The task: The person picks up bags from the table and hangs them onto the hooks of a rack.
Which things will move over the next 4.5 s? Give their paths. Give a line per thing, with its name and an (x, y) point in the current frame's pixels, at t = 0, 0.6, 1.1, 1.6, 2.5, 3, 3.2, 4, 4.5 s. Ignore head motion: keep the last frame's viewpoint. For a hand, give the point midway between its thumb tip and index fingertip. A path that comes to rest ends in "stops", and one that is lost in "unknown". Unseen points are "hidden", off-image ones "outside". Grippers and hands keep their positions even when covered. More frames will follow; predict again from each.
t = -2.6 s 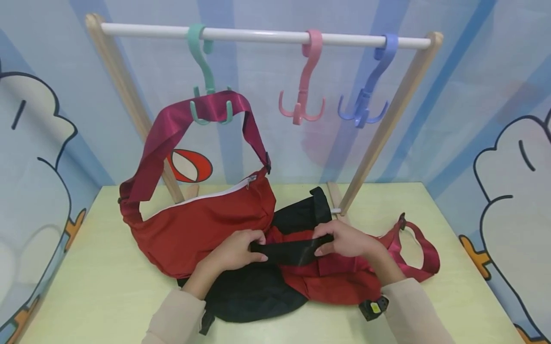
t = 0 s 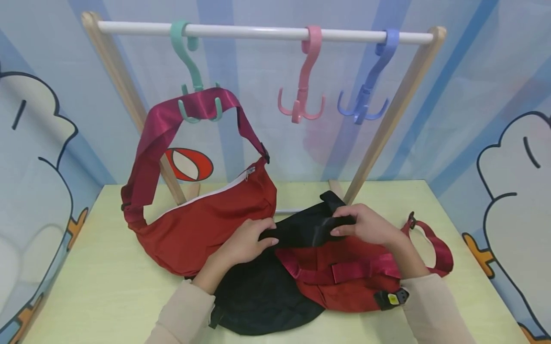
black shoulder bag: (267, 280) (265, 280) (264, 280) (263, 279) (263, 277) (264, 277) (264, 277) (273, 272) (275, 269)
left hand: (276, 232) (283, 225) (284, 223) (289, 217) (291, 198) (298, 187) (303, 181) (295, 160) (284, 145)
right hand: (327, 227) (330, 216) (334, 210) (343, 202) (349, 186) (358, 170) (362, 164) (363, 145) (354, 133)

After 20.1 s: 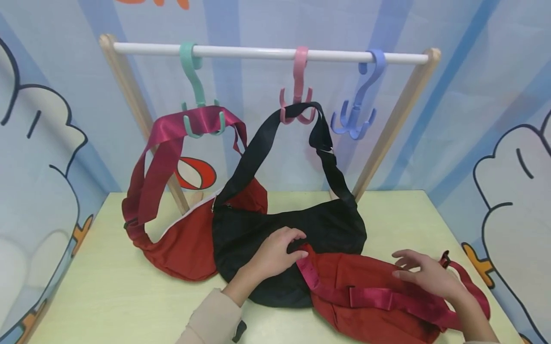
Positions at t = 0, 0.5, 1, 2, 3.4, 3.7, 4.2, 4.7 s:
red shoulder bag with magenta strap: (375, 297) (375, 297) (375, 297) (375, 298) (376, 297) (375, 299) (373, 298) (361, 296)
left hand: (303, 240) (327, 257) (339, 274) (331, 287) (332, 243) (330, 232) (324, 213) (322, 203)
right hand: (381, 257) (383, 270) (384, 279) (388, 287) (397, 249) (397, 237) (387, 218) (387, 205)

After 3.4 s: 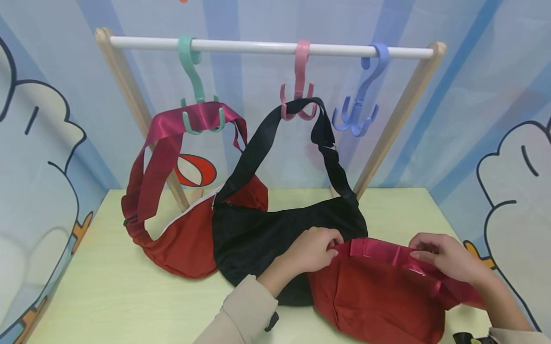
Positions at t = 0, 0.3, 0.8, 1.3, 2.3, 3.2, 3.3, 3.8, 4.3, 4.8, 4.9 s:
red shoulder bag with magenta strap: (378, 297) (377, 299) (376, 299) (363, 297) (351, 292) (331, 274) (330, 273) (326, 268) (324, 264) (321, 256) (321, 253)
left hand: (333, 242) (331, 230) (325, 211) (323, 201) (312, 182) (310, 157) (308, 155) (306, 142) (307, 136) (310, 126) (309, 122)
right hand: (399, 248) (399, 235) (389, 216) (389, 203) (400, 193) (405, 157) (405, 154) (405, 141) (406, 133) (408, 116) (408, 114)

